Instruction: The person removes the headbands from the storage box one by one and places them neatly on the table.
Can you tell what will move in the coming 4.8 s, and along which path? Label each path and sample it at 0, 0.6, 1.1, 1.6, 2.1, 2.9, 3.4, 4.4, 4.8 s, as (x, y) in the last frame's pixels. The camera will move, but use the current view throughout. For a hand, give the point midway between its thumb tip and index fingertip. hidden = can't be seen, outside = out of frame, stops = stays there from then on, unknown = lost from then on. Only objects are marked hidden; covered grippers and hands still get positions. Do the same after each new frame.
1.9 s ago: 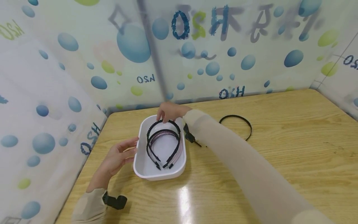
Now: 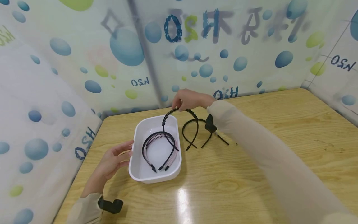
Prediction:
thick black ridged headband: (180, 128) (193, 126) (201, 126) (214, 126) (224, 125) (238, 125) (246, 124) (263, 124) (264, 124)
right hand: (173, 110) (186, 108) (196, 108) (208, 107) (218, 107) (231, 107) (239, 106) (255, 107) (255, 108)

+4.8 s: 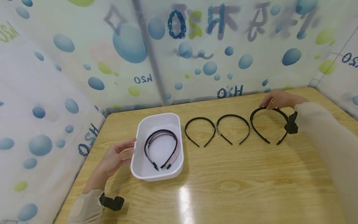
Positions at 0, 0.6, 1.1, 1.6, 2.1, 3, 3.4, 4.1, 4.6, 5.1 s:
right hand: (260, 108) (259, 111) (257, 113) (258, 112) (257, 109) (242, 111) (229, 113) (208, 117) (193, 120) (181, 121)

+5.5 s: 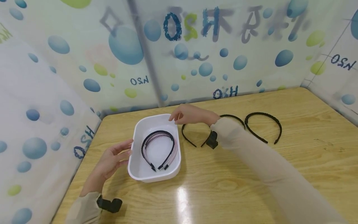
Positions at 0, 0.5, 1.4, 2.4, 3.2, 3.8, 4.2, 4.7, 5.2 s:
thin black toothed headband: (158, 149) (158, 149) (158, 149) (158, 149) (158, 149) (158, 149) (158, 148) (158, 145) (158, 141)
right hand: (169, 122) (157, 126) (148, 130) (150, 129) (152, 132) (154, 132) (154, 130) (153, 127) (153, 123)

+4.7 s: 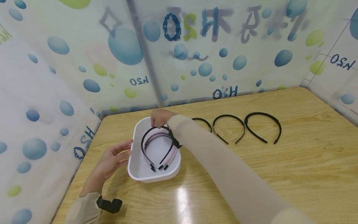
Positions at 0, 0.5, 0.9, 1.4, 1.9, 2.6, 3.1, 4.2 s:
thin black toothed headband: (158, 145) (158, 141) (158, 138) (165, 135) (176, 133) (191, 135) (200, 142) (201, 161)
right hand: (153, 127) (153, 123) (153, 119) (160, 116) (170, 114) (183, 115) (191, 122) (193, 141)

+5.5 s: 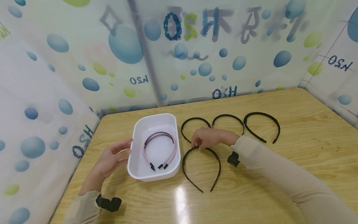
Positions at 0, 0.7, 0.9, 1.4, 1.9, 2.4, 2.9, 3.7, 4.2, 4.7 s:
right hand: (193, 148) (193, 150) (193, 150) (189, 142) (177, 134) (166, 132) (158, 132) (150, 131) stops

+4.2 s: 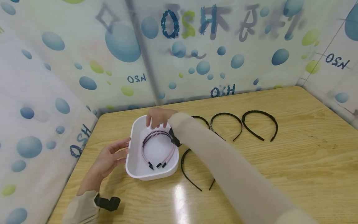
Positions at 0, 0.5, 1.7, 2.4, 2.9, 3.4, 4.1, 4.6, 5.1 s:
pink headband with black teeth: (158, 148) (158, 148) (157, 148) (157, 148) (157, 148) (156, 147) (156, 146) (155, 143) (158, 136)
right hand: (146, 128) (147, 130) (151, 132) (151, 131) (150, 132) (149, 132) (148, 129) (147, 125) (150, 118)

